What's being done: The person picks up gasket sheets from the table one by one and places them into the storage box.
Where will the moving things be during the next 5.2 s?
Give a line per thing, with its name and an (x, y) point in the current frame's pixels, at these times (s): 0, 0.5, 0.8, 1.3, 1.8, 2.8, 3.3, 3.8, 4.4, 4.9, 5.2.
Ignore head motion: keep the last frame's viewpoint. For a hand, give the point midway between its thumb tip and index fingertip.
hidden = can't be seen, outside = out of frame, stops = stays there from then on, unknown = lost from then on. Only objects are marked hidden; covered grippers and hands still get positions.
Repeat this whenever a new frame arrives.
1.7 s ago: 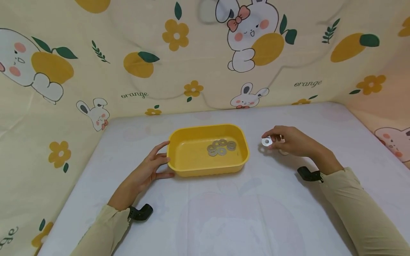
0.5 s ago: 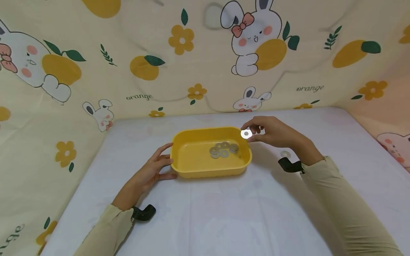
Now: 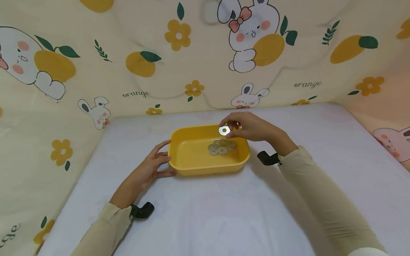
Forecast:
silver metal washer: (224, 130) (209, 127) (205, 130) (206, 144) stops
silver metal washer: hidden hidden hidden hidden hidden (284, 149) (285, 148) (283, 146) (281, 144) (280, 140) (280, 139)
right hand: (226, 134) (213, 130) (209, 133) (212, 131) (235, 131) (285, 152) (286, 150) (284, 149) (282, 146) (282, 142) (281, 141)

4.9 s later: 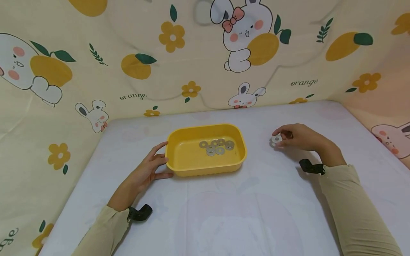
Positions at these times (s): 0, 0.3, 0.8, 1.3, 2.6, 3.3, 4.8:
silver metal washer: (277, 139) (277, 138) (276, 136) (276, 135) (277, 127) (270, 129) (260, 132)
right hand: (279, 141) (279, 140) (279, 139) (279, 137) (278, 129) (270, 131) (262, 135)

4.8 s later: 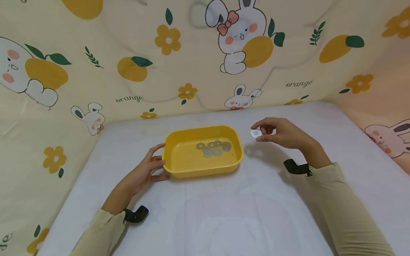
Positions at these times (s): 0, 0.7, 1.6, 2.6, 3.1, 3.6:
silver metal washer: (256, 133) (229, 140) (196, 144) (196, 150) stops
right hand: (258, 136) (231, 143) (198, 145) (209, 141) (227, 140) (239, 141)

